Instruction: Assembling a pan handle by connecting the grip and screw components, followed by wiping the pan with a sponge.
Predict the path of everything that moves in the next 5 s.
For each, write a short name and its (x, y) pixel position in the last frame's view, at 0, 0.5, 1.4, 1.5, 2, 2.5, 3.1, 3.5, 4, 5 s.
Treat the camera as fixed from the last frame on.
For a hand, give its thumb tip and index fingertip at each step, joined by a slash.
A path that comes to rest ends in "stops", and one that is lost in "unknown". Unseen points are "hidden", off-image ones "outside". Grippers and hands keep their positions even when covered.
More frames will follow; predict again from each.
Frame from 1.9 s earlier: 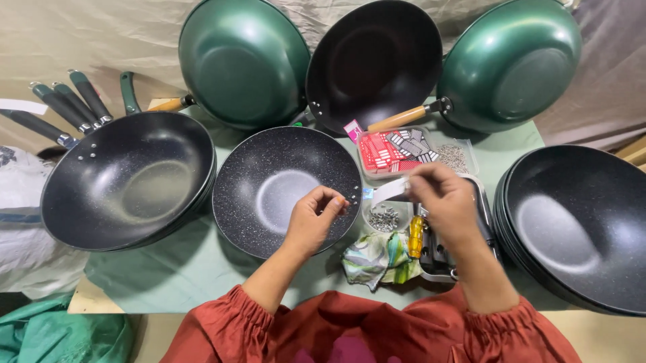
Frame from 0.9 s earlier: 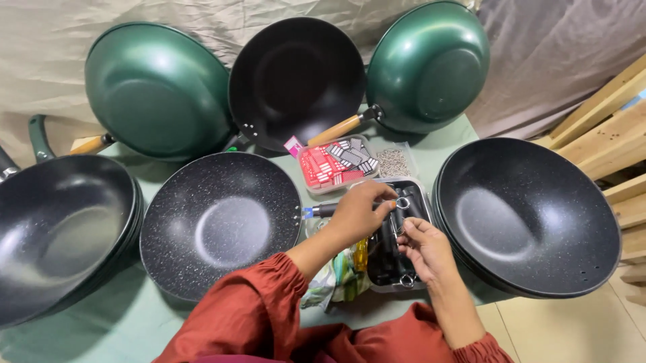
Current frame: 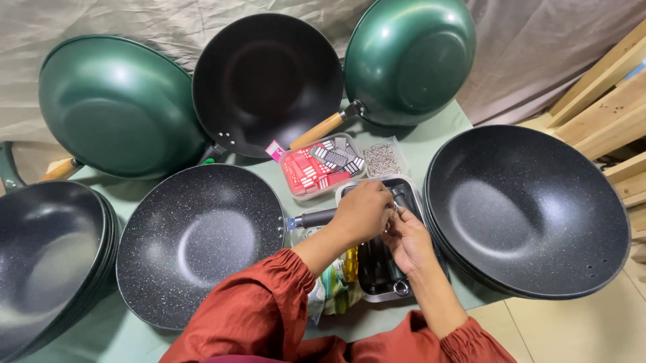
white paper tag: (389, 222) (388, 231) stops
left hand: (390, 211)/(388, 208) (392, 207)/(389, 207) (394, 202)/(398, 202) (394, 201)/(398, 201) (393, 203)/(398, 195) (395, 205)/(399, 196) (394, 203)/(397, 195) (392, 202)/(395, 191) (391, 201)/(394, 186) (392, 204)/(390, 205)
right hand: (391, 211)/(389, 207) (397, 214)/(396, 210) (402, 208)/(403, 202) (401, 208)/(403, 201) (402, 207)/(408, 201) (400, 208)/(406, 203) (398, 210)/(403, 204) (398, 210)/(405, 207) (396, 213)/(404, 212) (401, 210)/(407, 204)

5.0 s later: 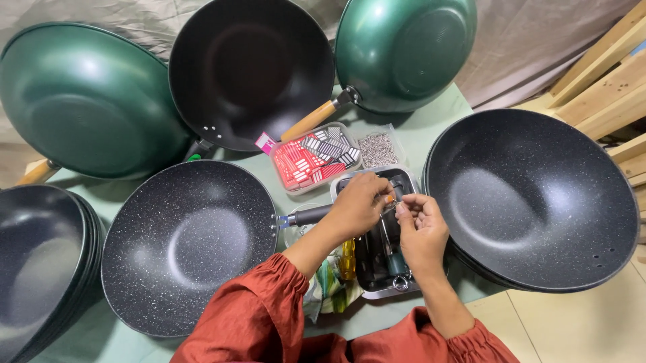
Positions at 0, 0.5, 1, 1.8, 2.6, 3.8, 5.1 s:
speckled black wok with green-tipped handle: (189, 248) (189, 248) (189, 248) (189, 248) (189, 248) (209, 256) (205, 259)
green and white patterned cloth: (330, 287) (330, 287) (330, 287) (294, 298) (219, 256) (250, 236) (245, 228)
left hand: (390, 198)/(388, 200) (386, 194)/(386, 195) (361, 203)/(366, 190) (276, 299)/(273, 265) (226, 254)/(216, 238) (244, 268)/(248, 236) (247, 280)/(264, 243)
right hand: (400, 205)/(406, 199) (387, 221)/(393, 191) (379, 225)/(384, 221) (321, 263)/(321, 265) (242, 284)/(242, 247) (307, 262)/(307, 251) (298, 268)/(307, 253)

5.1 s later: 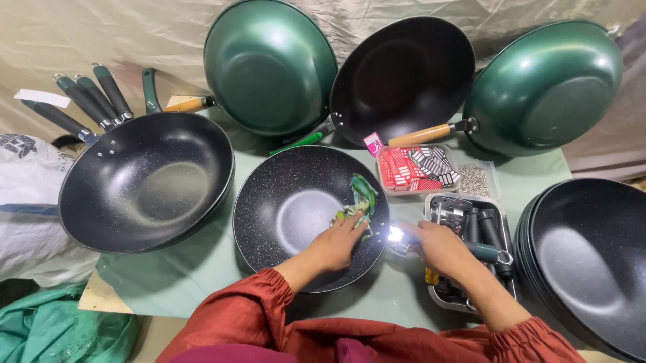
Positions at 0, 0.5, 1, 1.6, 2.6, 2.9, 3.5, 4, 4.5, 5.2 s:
green and white patterned cloth: (357, 204) (294, 178) (296, 230) (352, 189) (315, 238) (361, 195) (280, 178) (315, 241) (348, 209) (317, 232)
left hand: (343, 248)/(365, 222) (303, 200)/(295, 200) (320, 236)/(322, 241) (342, 222)/(358, 208) (331, 243)/(331, 247) (357, 218)/(371, 202) (293, 202)/(289, 193) (313, 254)/(314, 250) (351, 226)/(355, 215) (311, 226)/(305, 232)
right hand: (402, 252)/(411, 242) (404, 251)/(409, 240) (406, 247)/(399, 233) (405, 247)/(411, 239) (407, 247)/(399, 229) (408, 247)/(400, 231) (406, 246)/(403, 236) (410, 248)/(401, 231) (409, 248)/(398, 227) (408, 246)/(398, 226)

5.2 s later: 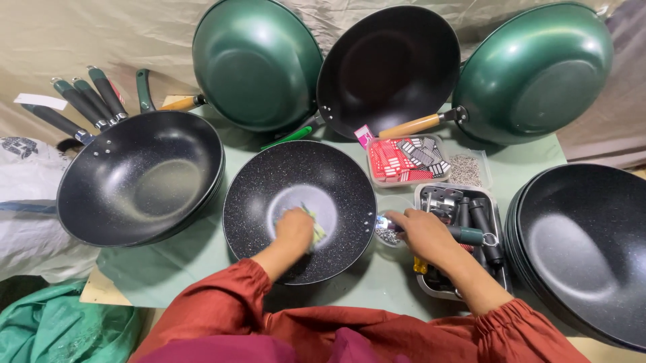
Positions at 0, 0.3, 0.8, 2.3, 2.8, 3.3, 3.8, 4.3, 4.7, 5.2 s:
green and white patterned cloth: (311, 227) (355, 237) (357, 166) (251, 236) (336, 267) (349, 202) (289, 190) (310, 239) (344, 219) (290, 203)
left hand: (305, 221)/(299, 227) (354, 238)/(348, 228) (369, 187)/(376, 176) (249, 235)/(236, 221) (344, 266)/(333, 254) (363, 210)/(357, 191) (311, 203)/(302, 187) (321, 259)/(325, 237) (348, 239)/(357, 211) (309, 218)/(303, 196)

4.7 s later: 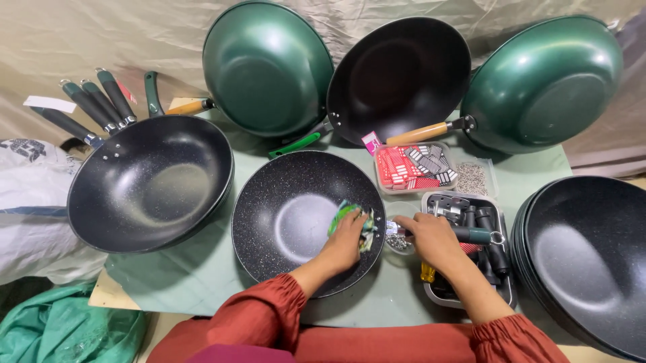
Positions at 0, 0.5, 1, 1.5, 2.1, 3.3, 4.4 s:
green and white patterned cloth: (353, 224) (298, 206) (315, 263) (377, 222) (309, 159) (270, 271) (316, 209)
left hand: (358, 244)/(366, 216) (318, 221)/(311, 200) (317, 268)/(311, 249) (371, 237)/(380, 208) (312, 157)/(317, 147) (288, 280)/(283, 262) (322, 213)/(325, 212)

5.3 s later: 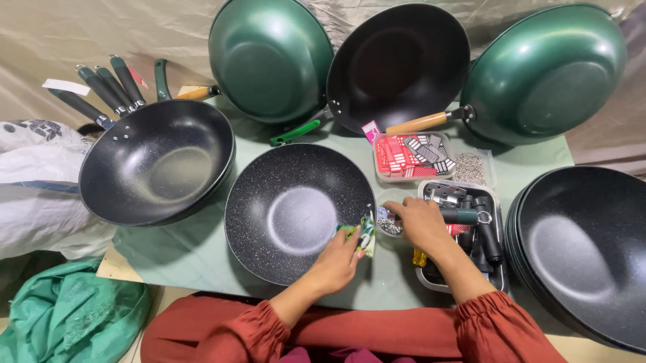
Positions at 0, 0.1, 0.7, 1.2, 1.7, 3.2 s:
green and white patterned cloth: (358, 235) (365, 224) (354, 164) (286, 145) (246, 174) (364, 245)
left hand: (361, 252)/(360, 228) (365, 243)/(363, 220) (354, 172)/(360, 160) (288, 159)/(279, 146) (252, 190)/(234, 176) (360, 248)/(353, 247)

